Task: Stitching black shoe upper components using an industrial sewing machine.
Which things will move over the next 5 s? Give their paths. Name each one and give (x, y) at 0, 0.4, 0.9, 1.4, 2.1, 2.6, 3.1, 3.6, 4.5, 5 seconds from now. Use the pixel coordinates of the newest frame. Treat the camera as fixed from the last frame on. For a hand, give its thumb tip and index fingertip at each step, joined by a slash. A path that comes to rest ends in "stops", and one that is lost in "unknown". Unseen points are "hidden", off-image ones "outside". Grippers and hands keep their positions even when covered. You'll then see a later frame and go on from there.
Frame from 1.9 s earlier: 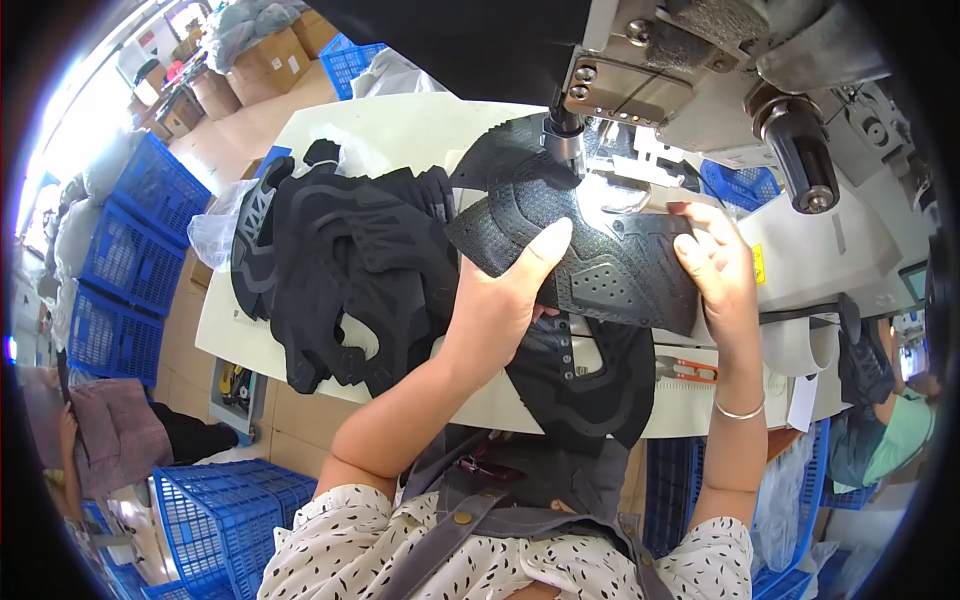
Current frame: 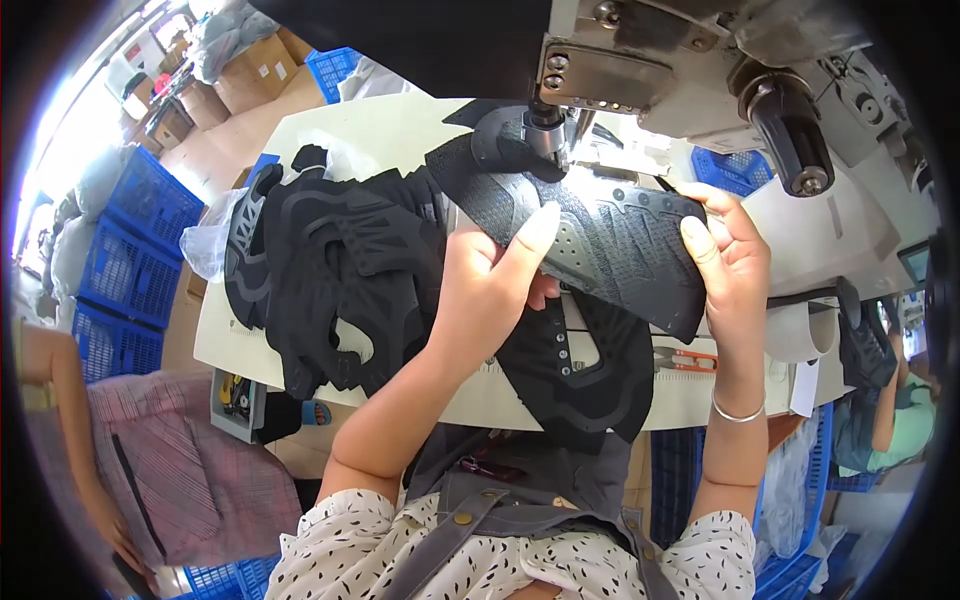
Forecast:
black shoe upper: (570, 222) (567, 238) (548, 247) (543, 208) (513, 183) (296, 237) (355, 273) stops
black shoe upper: (582, 375) (582, 375) (582, 375) (582, 375) (582, 375) (582, 375) (577, 353) (577, 316) (592, 272) (596, 240)
left hand: (549, 220)/(559, 250) (623, 320)/(624, 324) (494, 282)/(512, 297) (496, 246)/(506, 265) (496, 174)/(509, 195) (298, 259)/(310, 279) (467, 376)/(459, 359) (535, 325)/(551, 310) (529, 257)/(541, 256) (526, 228)/(534, 256)
right hand: (689, 222)/(683, 190) (671, 280)/(674, 237) (647, 329)/(644, 277) (692, 294)/(689, 266) (694, 224)/(683, 205) (640, 231)/(649, 210) (639, 327)/(663, 293) (686, 315)/(705, 265) (673, 293)/(681, 236) (666, 293)/(674, 243)

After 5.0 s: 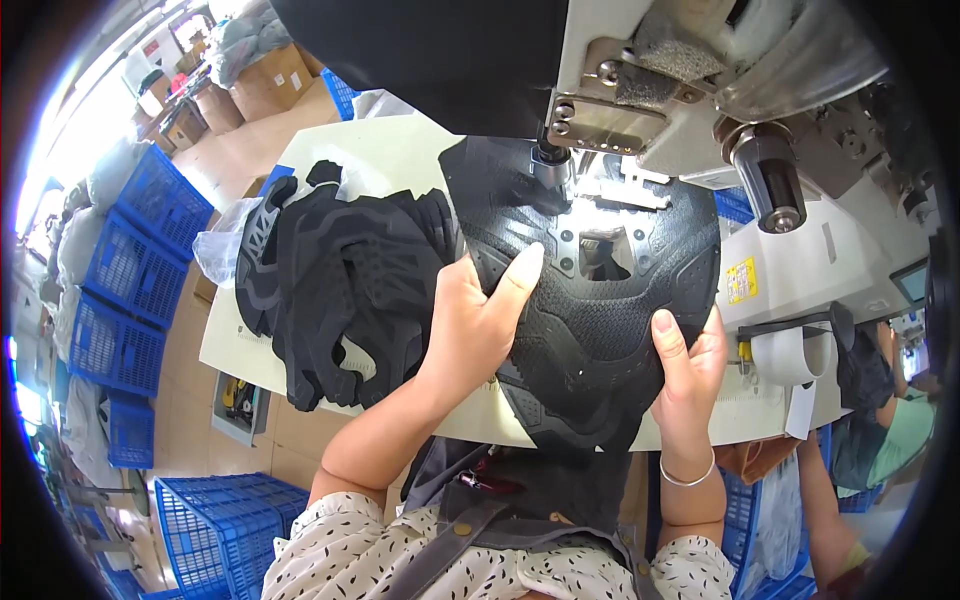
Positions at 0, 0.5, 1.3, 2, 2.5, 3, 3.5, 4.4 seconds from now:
black shoe upper: (588, 270) (600, 249) (588, 239) (580, 262) (582, 256) (584, 250) (568, 247) (563, 266)
left hand: (530, 254)/(536, 280) (536, 169)/(548, 189) (596, 311)/(599, 310) (558, 254)/(555, 262) (556, 243)/(554, 243) (555, 234)/(552, 242) (545, 220)/(549, 237) (598, 343)/(605, 349)
right hand: (660, 317)/(669, 270) (657, 246)/(658, 221) (598, 313)/(584, 323) (690, 246)/(685, 216) (687, 237)/(682, 208) (683, 238)/(679, 208) (678, 253)/(676, 218) (662, 324)/(668, 286)

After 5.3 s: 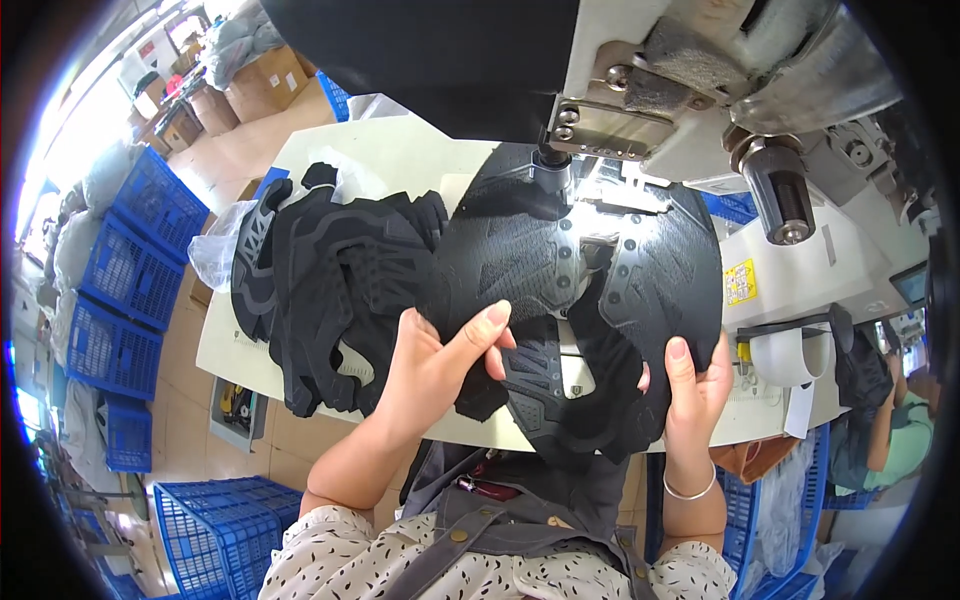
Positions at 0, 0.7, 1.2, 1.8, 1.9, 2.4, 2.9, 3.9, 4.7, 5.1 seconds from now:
black shoe upper: (555, 255) (546, 206) (255, 224) (356, 298) stops
black shoe upper: (578, 393) (578, 393) (578, 393) (558, 364) (559, 362) (592, 356) (573, 300) (585, 289) (595, 258) (586, 257)
left hand: (502, 304)/(506, 349) (503, 223)/(512, 270) (299, 226)/(294, 200) (510, 417)/(488, 365) (508, 409)/(486, 360) (543, 397)/(565, 387) (531, 273)/(556, 260) (531, 262)/(542, 278) (531, 186)/(538, 197) (556, 308)/(550, 331)
right hand: (677, 339)/(678, 311) (687, 269)/(679, 254) (669, 218)/(667, 200) (602, 371)/(644, 328) (605, 370)/(649, 329) (668, 371)/(665, 335) (662, 299)/(660, 265) (668, 316)/(668, 283) (657, 259)/(653, 242) (635, 287)/(627, 286)

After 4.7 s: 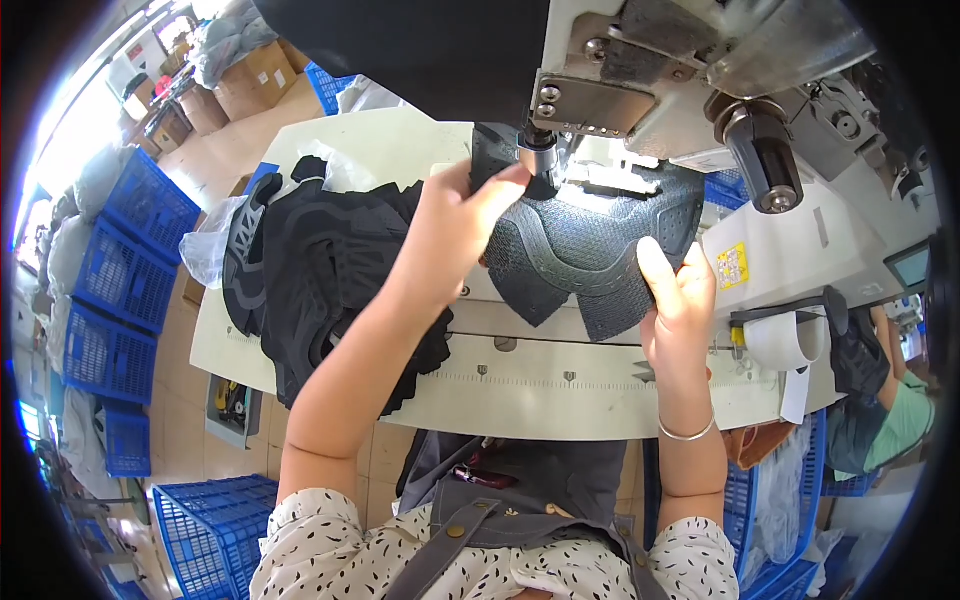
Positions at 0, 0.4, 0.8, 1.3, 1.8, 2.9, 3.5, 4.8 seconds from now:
black shoe upper: (585, 240) (576, 240) (570, 233) (566, 246) (577, 250) (565, 241) (554, 259) (545, 233)
left hand: (520, 170)/(527, 182) (546, 291)/(542, 315) (590, 312)/(590, 299) (556, 256)/(557, 272) (549, 244)/(548, 250) (533, 233)/(536, 269) (574, 312)/(581, 306) (487, 262)/(492, 273)
right hand: (648, 241)/(643, 225) (626, 270)/(619, 269) (588, 299)/(578, 310) (667, 251)/(672, 222) (687, 232)/(682, 200) (675, 245)/(677, 211) (652, 336)/(662, 292) (679, 297)/(672, 284)

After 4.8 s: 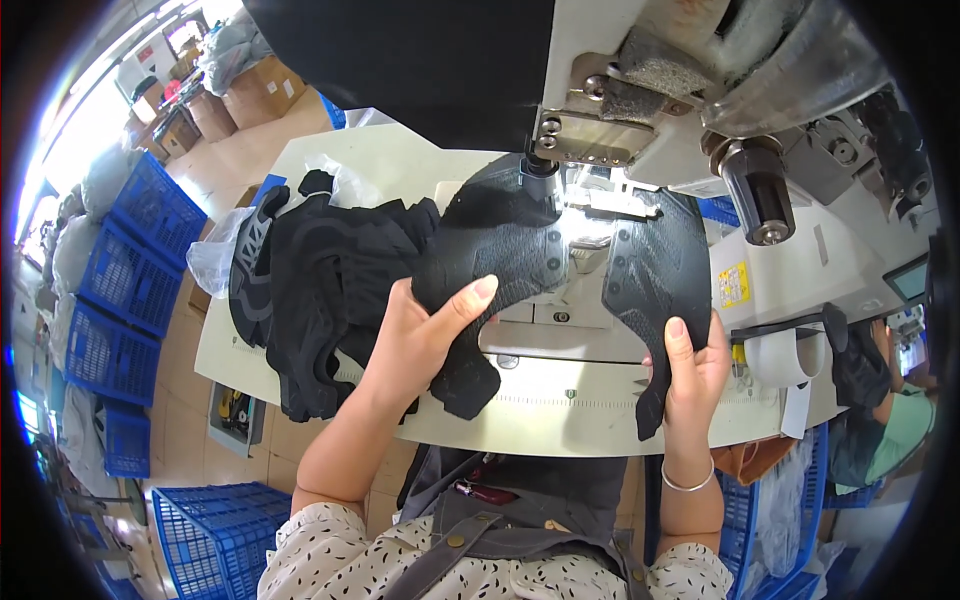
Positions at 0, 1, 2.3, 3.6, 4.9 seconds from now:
black shoe upper: (547, 255) (408, 129) (333, 324) hidden hidden
large stack of black shoe uppers: (345, 304) (345, 304) (326, 342) (437, 408) (464, 397)
left hand: (490, 284)/(495, 294) (415, 120)/(409, 92) (288, 308)/(272, 284) (372, 427)/(380, 402) (380, 476)/(461, 466)
right hand: (679, 318)/(672, 304) (665, 177)/(655, 177) (384, 300)/(394, 257) (513, 401)/(524, 359) (731, 383)/(736, 382)

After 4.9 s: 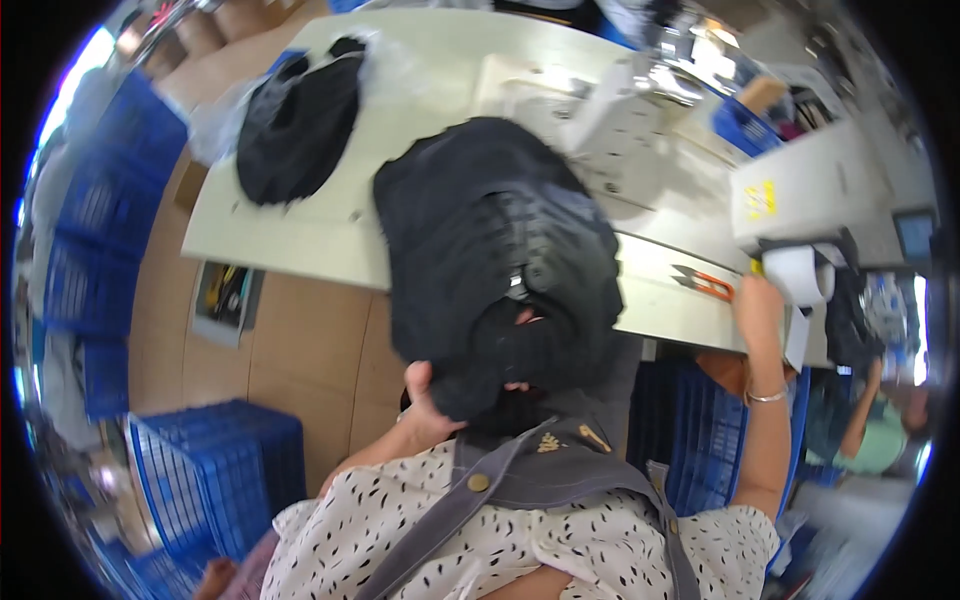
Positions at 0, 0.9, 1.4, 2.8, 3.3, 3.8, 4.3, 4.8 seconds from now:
large stack of black shoe uppers: (498, 262) (495, 263) (508, 260) (474, 238) (505, 248) (493, 258) (517, 230) (551, 197)
small stack of black shoe uppers: (297, 127) (297, 127) (297, 127) (297, 127) (297, 127) (300, 137) (345, 121) (366, 126)
pale rubber band: hidden hidden (584, 348) (437, 313) (422, 320) (497, 364) (545, 357) (568, 325)
left hand: (396, 359)/(484, 347) (442, 353)/(516, 326) (480, 357)/(514, 356) (426, 334)/(413, 331) (391, 353)/(386, 343) (271, 117)/(241, 131) (303, 105)/(300, 115) (346, 80)/(314, 88)
right hand: (740, 293)/(744, 293) (537, 367)/(520, 348) (599, 368)/(558, 322) (418, 282)/(395, 296) (473, 310)/(458, 303) (522, 345)/(502, 298) (566, 338)/(540, 272) (594, 311)/(568, 239)

